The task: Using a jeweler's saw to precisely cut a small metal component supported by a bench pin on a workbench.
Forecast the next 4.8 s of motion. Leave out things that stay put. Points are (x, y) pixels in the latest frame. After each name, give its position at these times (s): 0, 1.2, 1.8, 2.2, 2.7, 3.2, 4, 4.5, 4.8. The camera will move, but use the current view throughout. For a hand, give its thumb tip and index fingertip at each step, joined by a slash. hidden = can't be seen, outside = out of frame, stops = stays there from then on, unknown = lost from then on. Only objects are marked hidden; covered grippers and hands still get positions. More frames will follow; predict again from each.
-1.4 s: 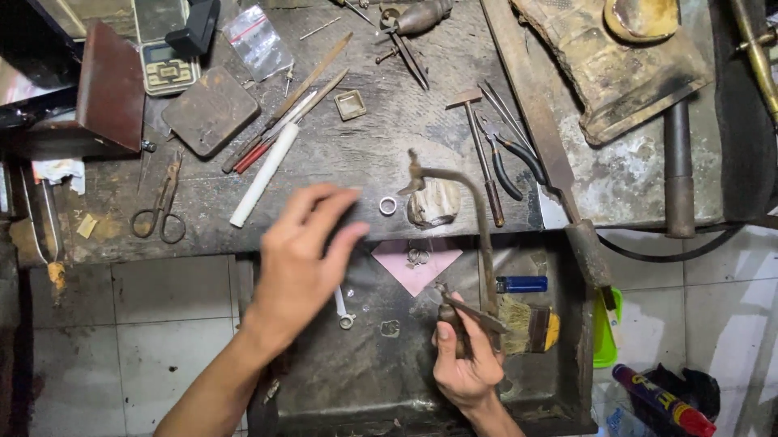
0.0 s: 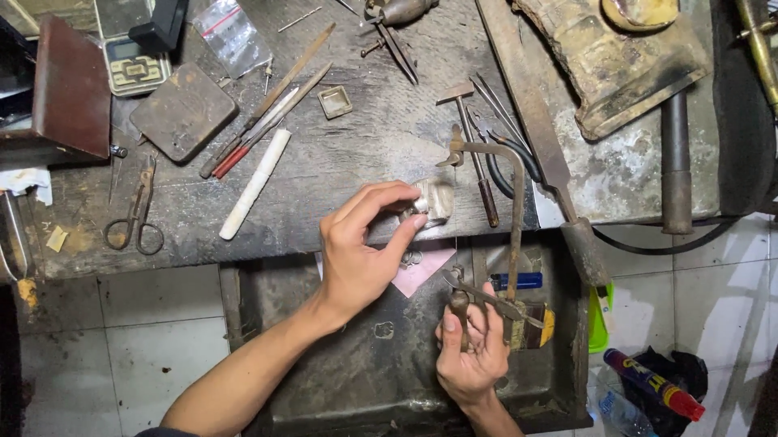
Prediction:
jeweler's saw: (514, 246) (454, 245) (443, 242) (444, 242) (444, 243) (451, 260) stops
left hand: (424, 214)/(416, 195) (420, 215)/(420, 210) (424, 213)/(423, 215) stops
right hand: (451, 316)/(486, 292) (447, 313)/(457, 300) (449, 309)/(461, 290) (452, 301)/(460, 280) (461, 308)/(460, 282) (455, 328)/(466, 304) (459, 329)/(465, 310) (455, 325)/(466, 302) (458, 332)/(468, 311)

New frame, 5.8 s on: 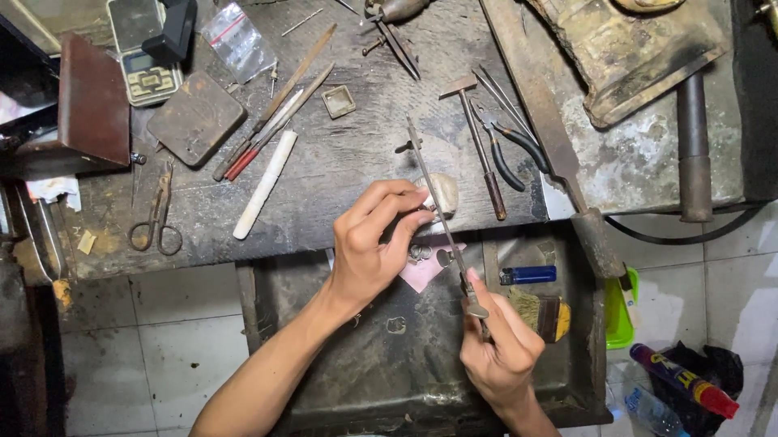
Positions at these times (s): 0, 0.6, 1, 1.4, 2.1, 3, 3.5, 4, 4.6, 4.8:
jeweler's saw: (450, 239) (445, 239) (448, 234) (444, 235) (458, 250) (444, 228) (456, 253) (451, 239) (459, 255) (442, 226)
left hand: (428, 210)/(422, 198) (427, 208)/(423, 206) (424, 207)/(427, 203) (422, 204)/(425, 210) (420, 204)/(425, 212) (417, 205)/(423, 213) (413, 205)/(421, 215) (423, 202)/(427, 214) (418, 203)/(425, 216) (416, 204)/(423, 217)
right hand: (477, 300)/(472, 275) (485, 302)/(469, 276) (474, 294)/(471, 273) (485, 296)/(470, 271) (491, 308)/(484, 283) (468, 290)/(473, 260) (489, 313)/(483, 289) (480, 303)/(481, 274) (493, 316)/(487, 292) (474, 286)/(470, 257)

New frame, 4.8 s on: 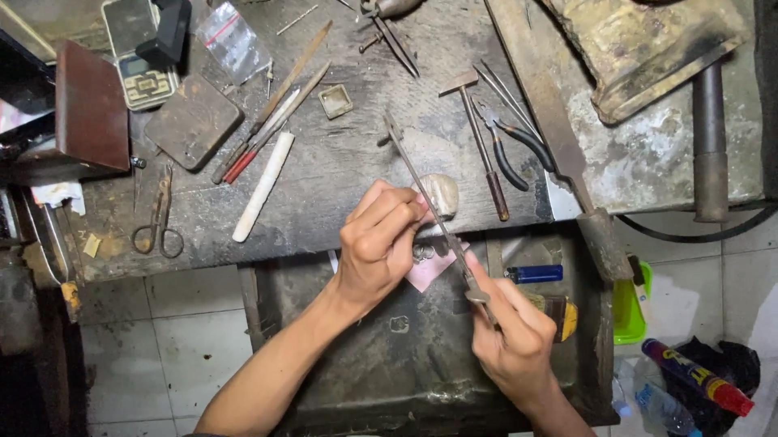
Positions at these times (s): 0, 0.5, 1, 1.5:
jeweler's saw: (442, 228) (458, 250) (538, 239) (516, 245)
left hand: (414, 207)/(421, 220) (424, 208)/(422, 219) (425, 211)/(416, 194) (418, 210)/(419, 185)
right hand: (475, 289)/(471, 260) (491, 311)/(486, 288) (513, 300)/(526, 284) (504, 302)/(519, 284)

